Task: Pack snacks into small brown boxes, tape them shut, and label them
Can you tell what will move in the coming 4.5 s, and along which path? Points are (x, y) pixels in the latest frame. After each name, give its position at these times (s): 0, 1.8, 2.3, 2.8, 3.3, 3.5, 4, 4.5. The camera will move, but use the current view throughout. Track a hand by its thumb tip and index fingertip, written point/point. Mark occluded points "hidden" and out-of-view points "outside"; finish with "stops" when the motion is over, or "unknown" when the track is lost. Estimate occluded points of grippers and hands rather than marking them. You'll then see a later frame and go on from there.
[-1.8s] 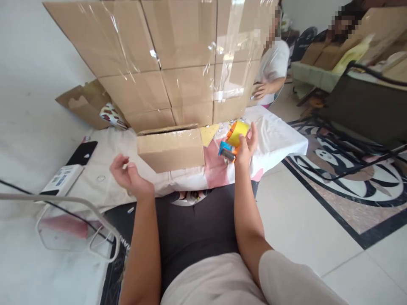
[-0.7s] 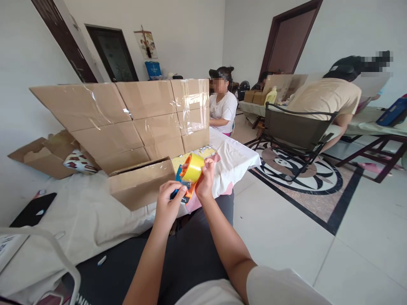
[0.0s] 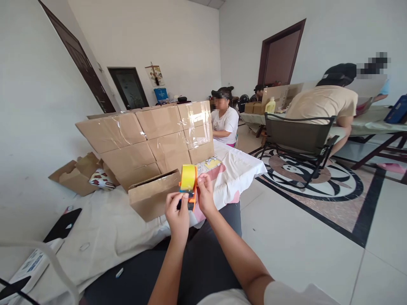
orange and blue tape dispenser with yellow roll: (188, 186) hidden (227, 182) (203, 175) stops
strip of clear tape: hidden (72, 304) outside outside (169, 283) (175, 281) (184, 267) (183, 270)
left hand: (184, 195)/(187, 196) outside outside outside (159, 288)/(161, 290) (170, 285)/(172, 286) (181, 283)/(181, 297) (177, 285)/(179, 302)

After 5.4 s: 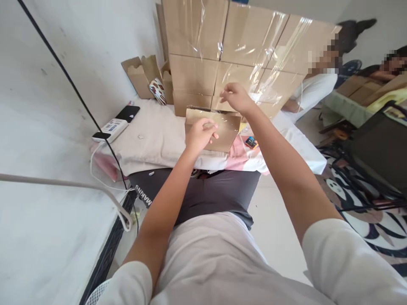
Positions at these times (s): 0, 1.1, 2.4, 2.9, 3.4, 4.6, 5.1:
small brown cardboard box: (215, 130) (211, 130) (210, 130) (210, 130) (210, 131) (323, 121) (294, 113)
strip of clear tape: (216, 110) (213, 121) (212, 120) (211, 120) (209, 123) hidden hidden
left hand: (216, 126)/(215, 125) (211, 131)/(205, 118) (214, 134)/(213, 130) (211, 133)/(213, 137) (214, 135)/(215, 140) (207, 157)/(214, 153) (208, 155)/(213, 152)
right hand: (221, 94)/(223, 98) (215, 110)/(218, 107) (215, 109)/(215, 106) (215, 108)/(214, 107) (206, 113)/(208, 116) (313, 138)/(353, 128) (287, 123)/(314, 116)

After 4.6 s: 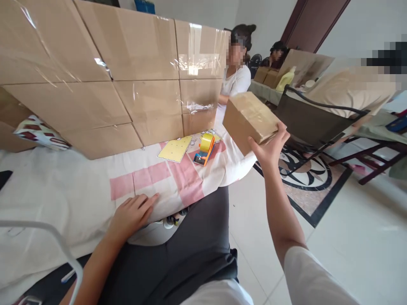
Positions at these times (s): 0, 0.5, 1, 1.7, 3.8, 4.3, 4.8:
small brown cardboard box: (250, 122) (228, 112) hidden hidden hidden hidden hidden
small brown cardboard box: hidden hidden hidden outside hidden hidden (122, 141)
white and brown patterned snack packet: (39, 133) (39, 133) (39, 133) (35, 124) (115, 134) (120, 149) (110, 136)
left hand: (151, 204)/(158, 195) (150, 202)/(157, 194) (112, 190)/(113, 184) outside unknown
right hand: (249, 140)/(274, 123) (226, 123)/(244, 111) (204, 107)/(204, 110) (22, 135)/(32, 117) (123, 130)/(128, 134) (143, 142)/(142, 147) (144, 117)/(140, 122)

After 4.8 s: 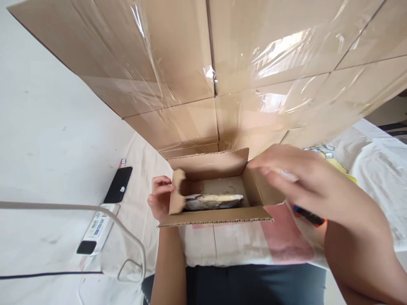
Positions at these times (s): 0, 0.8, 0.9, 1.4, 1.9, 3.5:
orange and blue tape dispenser with yellow roll: (312, 215) (312, 215) (312, 215) (312, 215) (328, 197) (311, 176)
small brown cardboard box: (218, 191) (214, 186) (215, 189) (215, 191) (218, 193) (206, 178)
left hand: (150, 194)/(172, 186) (176, 199)/(170, 188) (179, 196)/(171, 181) (181, 200)/(191, 188) (179, 212)/(174, 186) (305, 209)/(303, 218)
right hand: (265, 176)/(251, 178) (251, 187)/(248, 158) (253, 186)/(256, 152) (254, 189)/(234, 176) (314, 200)/(326, 186) (328, 173)/(312, 185)

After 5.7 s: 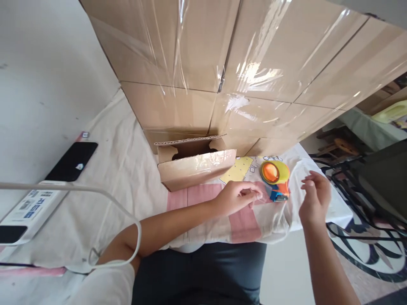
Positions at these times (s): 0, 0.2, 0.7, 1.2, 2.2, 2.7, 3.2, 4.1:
small brown cardboard box: (194, 163) (194, 163) (194, 163) (193, 159) (195, 163) (194, 166) (195, 169) (399, 206)
strip of clear tape: (270, 193) (258, 183) (253, 160) (215, 152) (203, 155) (203, 156) hidden hidden
left hand: (263, 198)/(263, 201) (257, 187)/(259, 191) (239, 168)/(239, 149) (204, 155)/(207, 152) (203, 163)/(201, 149) (205, 170)/(202, 174) (213, 184)/(215, 173) (257, 230)/(279, 230)

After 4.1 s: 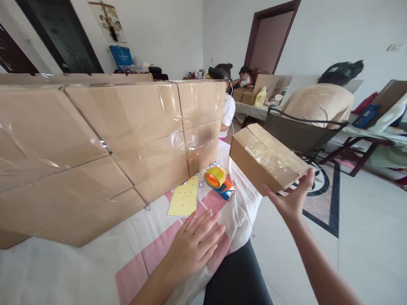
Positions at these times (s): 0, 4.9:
small brown cardboard box: (10, 241) outside
left hand: (213, 243)/(225, 229) outside
right hand: (263, 187)/(310, 168) outside/(25, 201)

